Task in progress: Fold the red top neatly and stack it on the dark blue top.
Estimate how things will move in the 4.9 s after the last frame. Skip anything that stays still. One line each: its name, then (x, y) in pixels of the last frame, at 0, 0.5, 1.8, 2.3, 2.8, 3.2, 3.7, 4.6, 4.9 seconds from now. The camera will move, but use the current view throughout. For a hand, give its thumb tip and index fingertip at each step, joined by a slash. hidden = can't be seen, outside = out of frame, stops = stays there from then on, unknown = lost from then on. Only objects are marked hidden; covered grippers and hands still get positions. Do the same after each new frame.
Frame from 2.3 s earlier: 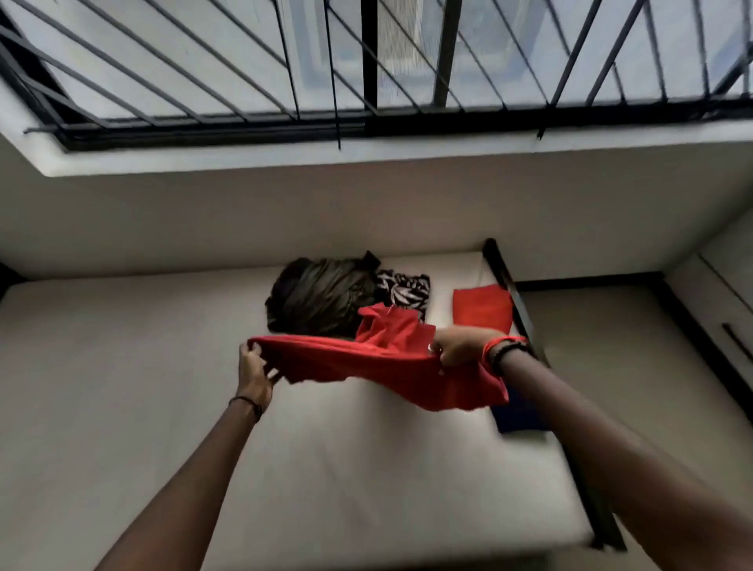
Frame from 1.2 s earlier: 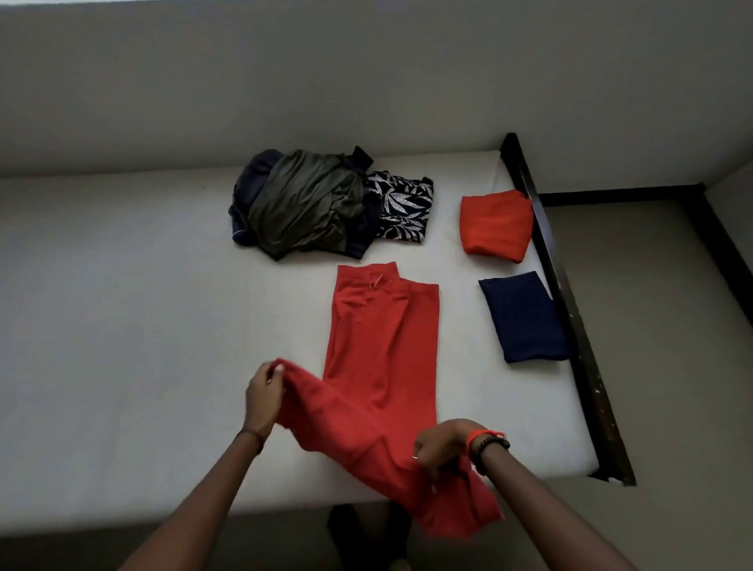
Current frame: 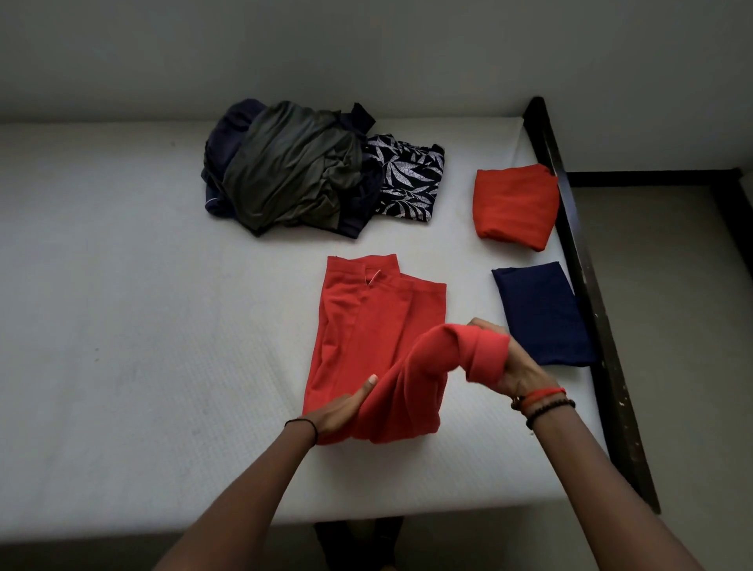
red long-sleeved top: (379, 353) (377, 335) (375, 336) (375, 351) (357, 419) (363, 387) (366, 377) (357, 379) (354, 384)
left hand: (374, 372)/(376, 398) (343, 394)/(343, 393) (329, 429)/(344, 381) (312, 419)/(337, 383) (306, 456)/(301, 454) (318, 349)/(312, 352) (344, 356)/(344, 329) (354, 393)/(350, 377) (345, 401)/(353, 427)
right hand: (464, 326)/(454, 336) (430, 267)/(423, 285) (393, 409)/(377, 369) (411, 443)/(393, 396) (406, 476)/(387, 470) (441, 380)/(421, 373) (390, 369)/(391, 343) (363, 374)/(363, 347) (356, 368)/(362, 329)

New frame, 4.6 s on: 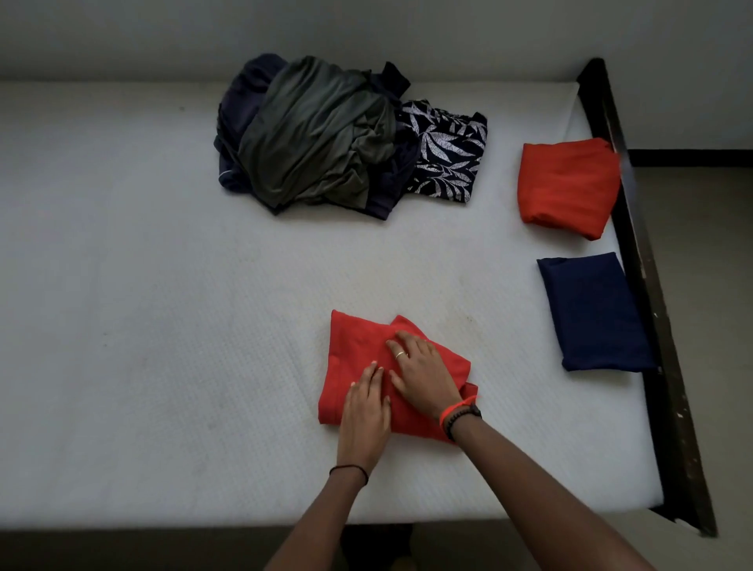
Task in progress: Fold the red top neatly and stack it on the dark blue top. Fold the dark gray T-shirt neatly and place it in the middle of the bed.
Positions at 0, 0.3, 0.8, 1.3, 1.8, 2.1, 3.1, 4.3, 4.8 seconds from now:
red long-sleeved top: (386, 377) (383, 383) (378, 373) (413, 388) (514, 371) (625, 342) (635, 300) (627, 293) (635, 256)
left hand: (383, 394)/(379, 375) (373, 401)/(381, 429) (382, 372)/(375, 366) (390, 373)/(399, 356) (499, 323)/(495, 327) (597, 324)/(567, 322) (593, 307)/(566, 291) (589, 308)/(581, 282) (456, 214)/(447, 203)
right hand: (393, 372)/(393, 341) (385, 365)/(392, 322) (382, 352)/(396, 322) (448, 329)/(422, 342) (578, 343)/(519, 337) (672, 338)/(621, 311) (662, 321)/(676, 287) (619, 306)/(630, 281) (530, 249)/(527, 234)

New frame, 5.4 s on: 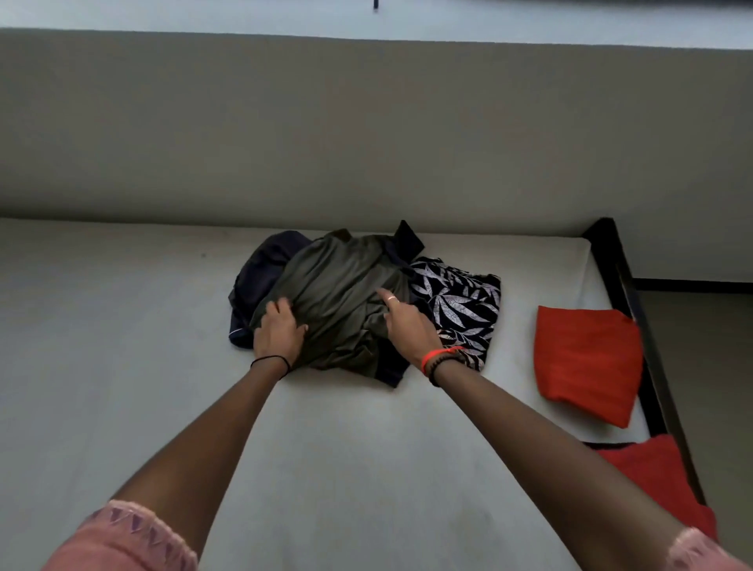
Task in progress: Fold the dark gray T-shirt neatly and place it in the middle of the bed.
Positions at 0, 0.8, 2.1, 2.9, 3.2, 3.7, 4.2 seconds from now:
dark gray T-shirt: (335, 298) (344, 302) outside hidden hidden hidden hidden
left hand: (302, 324)/(288, 311) (322, 307)/(300, 302) (290, 126)/(355, 178) unknown
right hand: (390, 315)/(376, 285) (374, 311)/(369, 309) unknown

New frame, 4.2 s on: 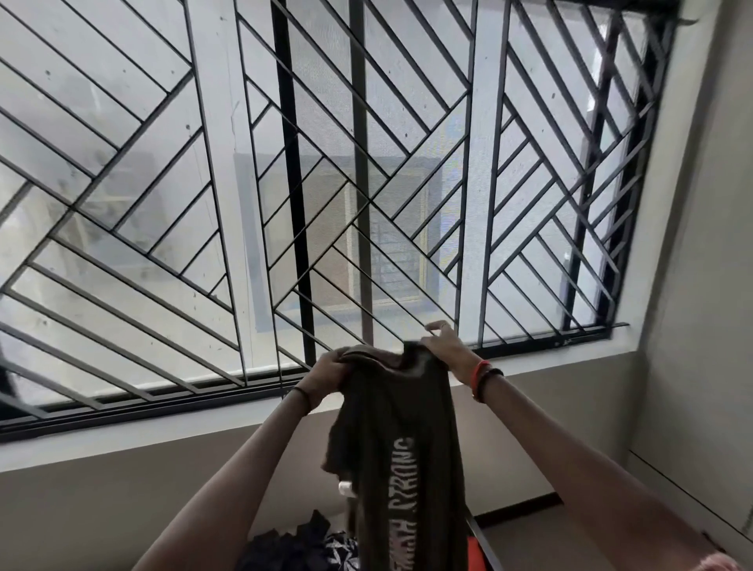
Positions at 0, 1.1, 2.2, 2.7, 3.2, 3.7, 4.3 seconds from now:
dark gray T-shirt: (400, 465) (392, 430) (385, 438) (423, 426) (407, 419) (405, 427) (393, 437)
left hand: (362, 366)/(369, 361) (362, 400)/(366, 408) (400, 372)/(399, 376) (365, 438)/(355, 434) (343, 394)/(341, 403) (336, 370)/(337, 379) (365, 384)/(365, 394)
right hand: (407, 342)/(411, 327) (398, 323)/(400, 327) (415, 334)/(407, 335) (435, 316)/(436, 311) (447, 321)/(459, 322) (444, 377)/(454, 373) (446, 357)/(457, 357)

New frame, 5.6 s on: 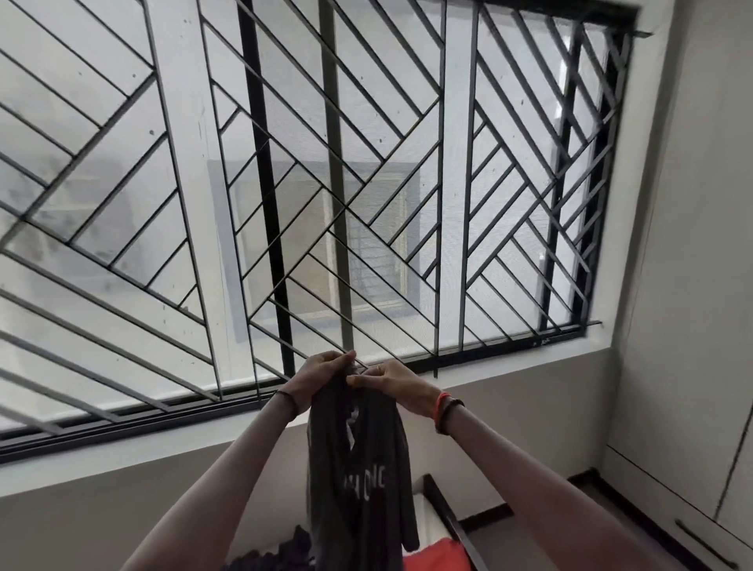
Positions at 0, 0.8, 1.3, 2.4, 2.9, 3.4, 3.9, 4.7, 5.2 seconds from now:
dark gray T-shirt: (359, 477) (363, 489) (364, 485) (369, 506) (366, 494) (377, 491) (377, 483) (336, 464) (329, 490)
left hand: (356, 354)/(355, 369) (350, 359)/(353, 352) (307, 349)/(308, 342) (331, 376)/(316, 394) (357, 372)/(352, 381) (358, 371)/(362, 374) (353, 363)/(359, 350) (324, 342)/(331, 341) (328, 349)/(326, 351)
right hand: (349, 382)/(349, 391) (371, 353)/(368, 364) (415, 352)/(410, 341) (387, 361)/(397, 366) (356, 364)/(357, 372) (352, 357)/(352, 363) (349, 347)/(352, 348) (362, 387)/(362, 384) (341, 389)/(349, 403)

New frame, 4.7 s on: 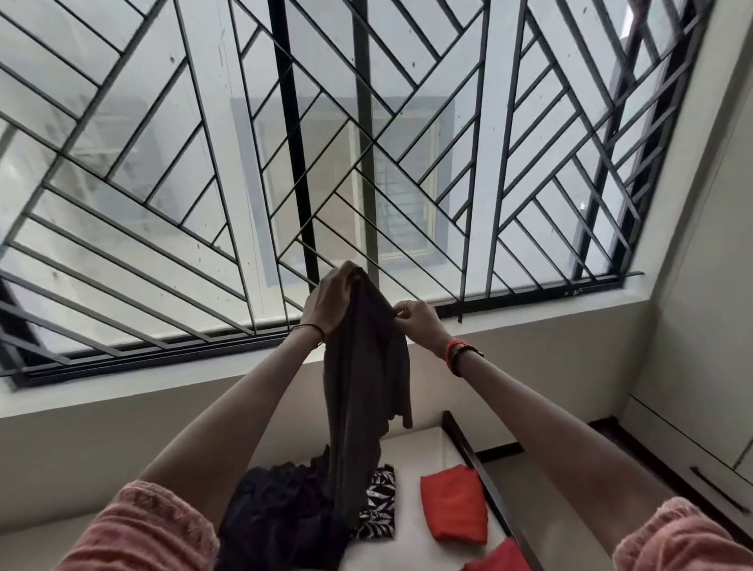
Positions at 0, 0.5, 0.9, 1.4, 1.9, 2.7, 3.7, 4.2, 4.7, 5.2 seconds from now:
dark gray T-shirt: (362, 389) (356, 410) (348, 402) (343, 385) (338, 382) (345, 400) (347, 423) (363, 391) (345, 515) outside
left hand: (352, 276)/(359, 275) (355, 282)/(354, 285) (361, 282)/(358, 288) (336, 249)/(336, 255) (296, 244)/(297, 251) (268, 298)/(271, 299) (288, 359)/(293, 348) (295, 349)/(306, 341) (257, 538)/(279, 516) outside
right hand: (388, 321)/(388, 319) (368, 321)/(376, 335) (368, 344)/(370, 337) (381, 365)/(375, 353) (389, 376)/(386, 359) (424, 345)/(418, 347) (409, 378)/(412, 375) (426, 363)/(418, 364) (419, 513)/(408, 505) outside

